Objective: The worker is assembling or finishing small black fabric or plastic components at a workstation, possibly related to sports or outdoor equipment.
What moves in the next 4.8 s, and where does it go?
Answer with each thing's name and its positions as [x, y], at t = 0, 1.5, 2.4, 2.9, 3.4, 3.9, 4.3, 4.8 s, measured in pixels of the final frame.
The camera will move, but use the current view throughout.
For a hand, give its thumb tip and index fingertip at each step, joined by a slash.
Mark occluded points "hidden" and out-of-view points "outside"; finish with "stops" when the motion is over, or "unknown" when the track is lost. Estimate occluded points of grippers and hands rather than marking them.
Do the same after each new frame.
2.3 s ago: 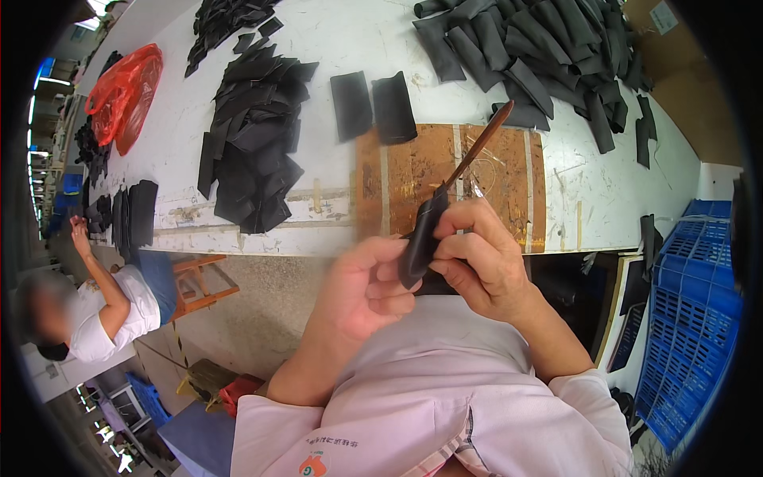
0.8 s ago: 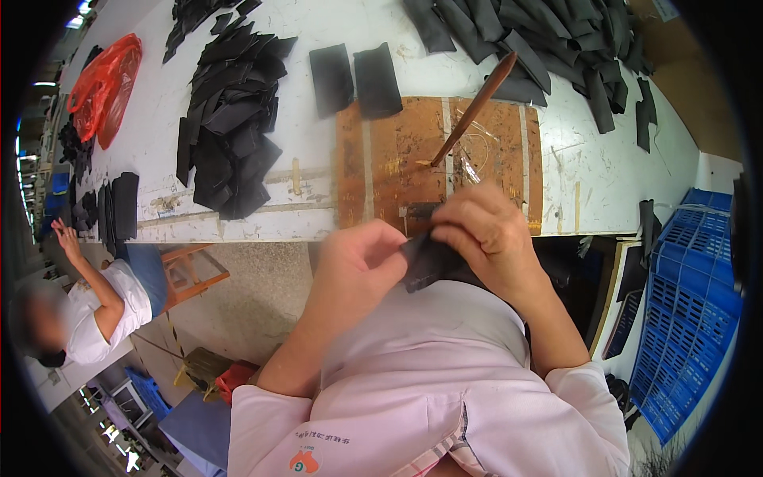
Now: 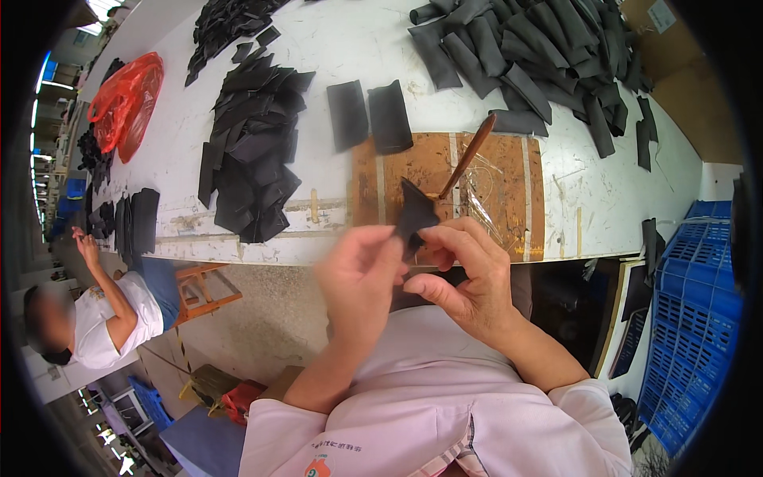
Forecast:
black fabric sleeve: [414, 217] [452, 299] [450, 161] [438, 167] [437, 174] [428, 170] [444, 160] [463, 173]
left hand: [389, 239]/[386, 231] [433, 315]/[463, 270] [415, 143]/[447, 114] [406, 143]/[432, 120] [434, 149]/[416, 105] [425, 166]/[425, 151] [495, 165]/[486, 155] [483, 162]/[482, 136]
right hand: [415, 269]/[428, 243] [457, 254]/[452, 263] [480, 124]/[482, 154] [459, 136]/[465, 167] [459, 142]/[457, 168] [442, 201]/[469, 183] [447, 190]/[456, 181] [449, 187]/[461, 180]

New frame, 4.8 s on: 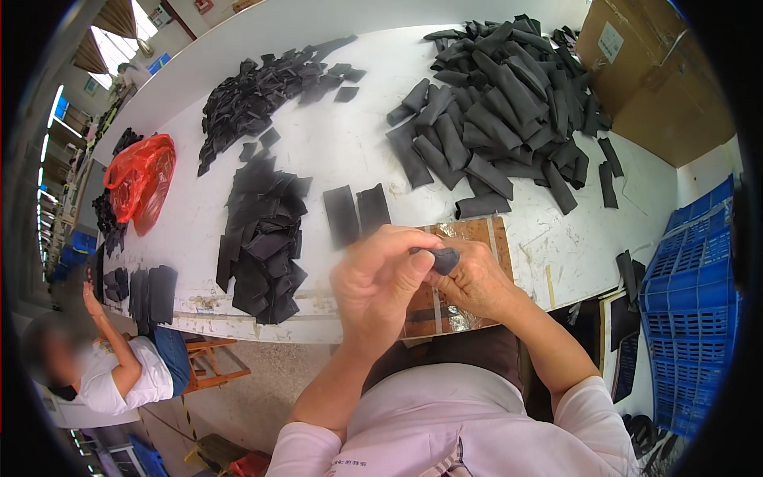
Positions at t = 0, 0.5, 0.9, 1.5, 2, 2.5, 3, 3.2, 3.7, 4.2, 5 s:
black fabric sleeve: [439, 259] [412, 270] [492, 78] [480, 118] stops
black fabric sleeve: [373, 209] [373, 209] [373, 209] [378, 284] [410, 310] [412, 322] [396, 309] [395, 319] [390, 309] [419, 333] [400, 277]
left hand: [433, 263]/[432, 244] [360, 255]/[374, 249] [385, 218]/[373, 212] [363, 293]/[368, 283] [375, 319]/[370, 310] [386, 329]/[388, 325] [380, 328]/[381, 325] [398, 333]/[397, 329] [388, 345]/[385, 324] [410, 338]/[409, 317] [367, 252]/[396, 211]
right hand: [422, 276]/[433, 268] [417, 290]/[440, 281] [472, 119]/[470, 163] [409, 322]/[409, 318] [405, 322]/[414, 317] [433, 325]/[426, 314] [405, 361]/[412, 308] [400, 346]/[406, 322] [409, 334]/[410, 329] [422, 306]/[421, 316] [429, 225]/[435, 254]

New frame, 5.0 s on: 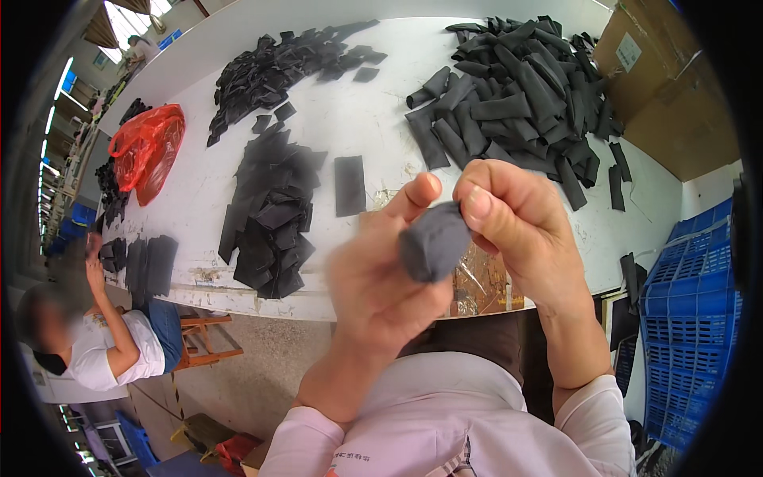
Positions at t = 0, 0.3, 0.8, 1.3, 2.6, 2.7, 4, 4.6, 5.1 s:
black fabric sleeve: [434, 241] [438, 232] [451, 230] [464, 231] [535, 84] [534, 64] hidden hidden hidden
black fabric sleeve: [349, 185] [349, 185] [349, 185] [349, 185] [349, 185] [349, 185] [440, 297] [435, 295] [422, 290]
left hand: [399, 214]/[432, 174] [408, 225]/[425, 215] [426, 230]/[430, 220] [473, 243]/[471, 229] [363, 179]/[356, 171] [353, 174]/[337, 168] [401, 303]/[398, 295] [414, 313]/[418, 315] [408, 304]/[406, 300]
right hand: [465, 191]/[466, 223] [450, 211]/[449, 236] [457, 236]/[462, 218] [443, 255]/[449, 238] [487, 174]/[484, 188] [507, 124]/[489, 147] [436, 304]/[439, 292] [443, 308]/[438, 293] [417, 332]/[426, 302]

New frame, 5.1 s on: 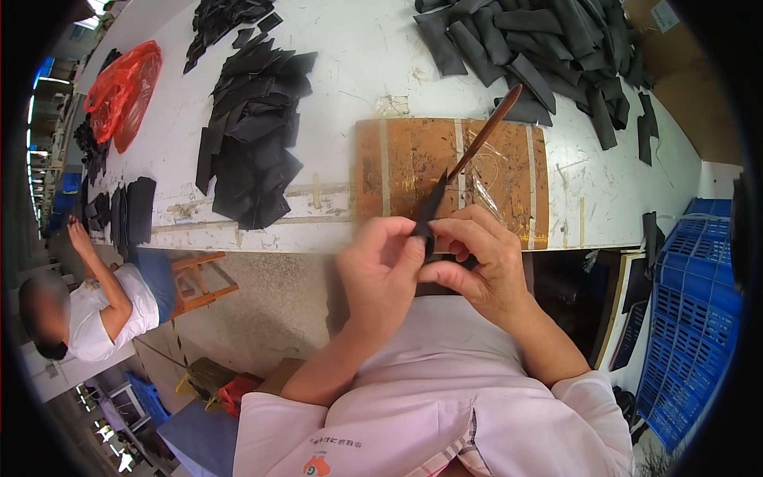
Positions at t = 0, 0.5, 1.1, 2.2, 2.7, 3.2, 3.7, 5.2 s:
black fabric sleeve: [428, 217] [414, 195] [455, 277] [445, 131] [463, 165] [421, 137] [479, 143] [483, 129]
left hand: [415, 234]/[413, 229] [415, 246]/[406, 223] [449, 285]/[467, 230] [409, 125]/[430, 90] [444, 163]/[442, 136] [422, 145]/[427, 129] [512, 158]/[504, 145] [444, 100]/[451, 111]
right hand: [426, 271]/[439, 233] [436, 232]/[439, 228] [468, 233]/[463, 234] [468, 110]/[475, 145] [467, 134]/[464, 154] [457, 175]/[489, 158] [464, 173]/[465, 164] [475, 163]/[481, 156]

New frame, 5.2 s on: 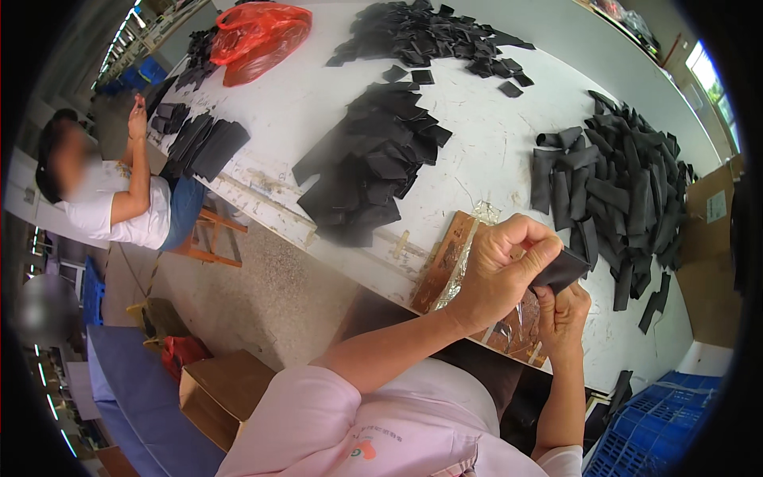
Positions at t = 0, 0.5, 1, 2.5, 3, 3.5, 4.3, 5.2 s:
stack of black fabric pieces: [403, 143] [403, 143] [415, 138] [481, 238] [479, 251] stops
black fabric sleeve: hidden hidden hidden hidden hidden [492, 129] [470, 215] [503, 334]
left hand: [552, 245]/[550, 252] [395, 197]/[392, 198] [435, 140]/[420, 118] [477, 286]/[492, 265] [421, 104]/[412, 93] [465, 136]/[471, 133] [462, 229]/[466, 221] [488, 326]/[489, 329]
right hand: [537, 286]/[541, 282] [600, 213]/[587, 223] [546, 264]/[546, 266] [546, 262]/[545, 268] [546, 264]/[545, 270] [547, 263]/[547, 270] [533, 304]/[533, 304] [500, 353]/[515, 339]

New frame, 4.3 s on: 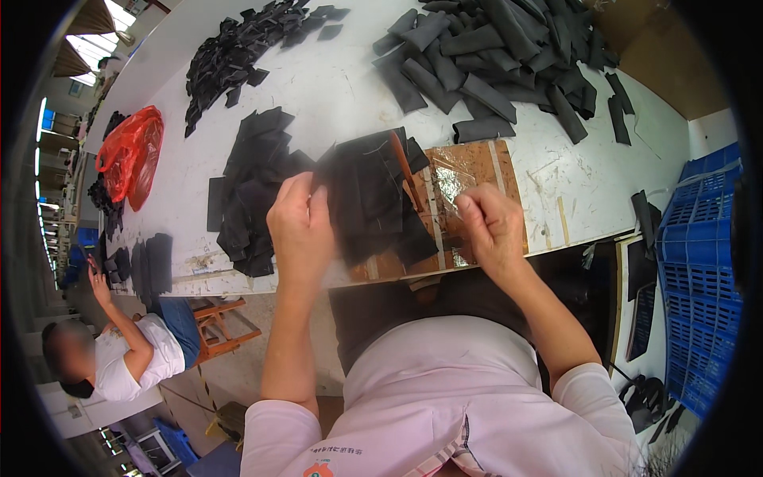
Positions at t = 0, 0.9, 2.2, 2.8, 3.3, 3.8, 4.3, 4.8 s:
black fabric sleeve: [324, 173] [437, 257] [401, 242] [400, 322] [427, 288] [393, 200] [396, 173] [394, 176]
left hand: [325, 191]/[327, 180] [406, 262]/[415, 262] [395, 252]/[388, 235] [381, 362]/[404, 261] [420, 318]/[423, 245] [346, 163]/[376, 118] [371, 170]/[382, 136] [361, 175]/[378, 146]
right hand: [456, 204]/[460, 202] [457, 274]/[454, 254] [421, 250]/[423, 262] [415, 318]/[403, 316] [434, 251]/[431, 262] [412, 132]/[425, 158] [409, 147]/[415, 171] [405, 153]/[414, 178]

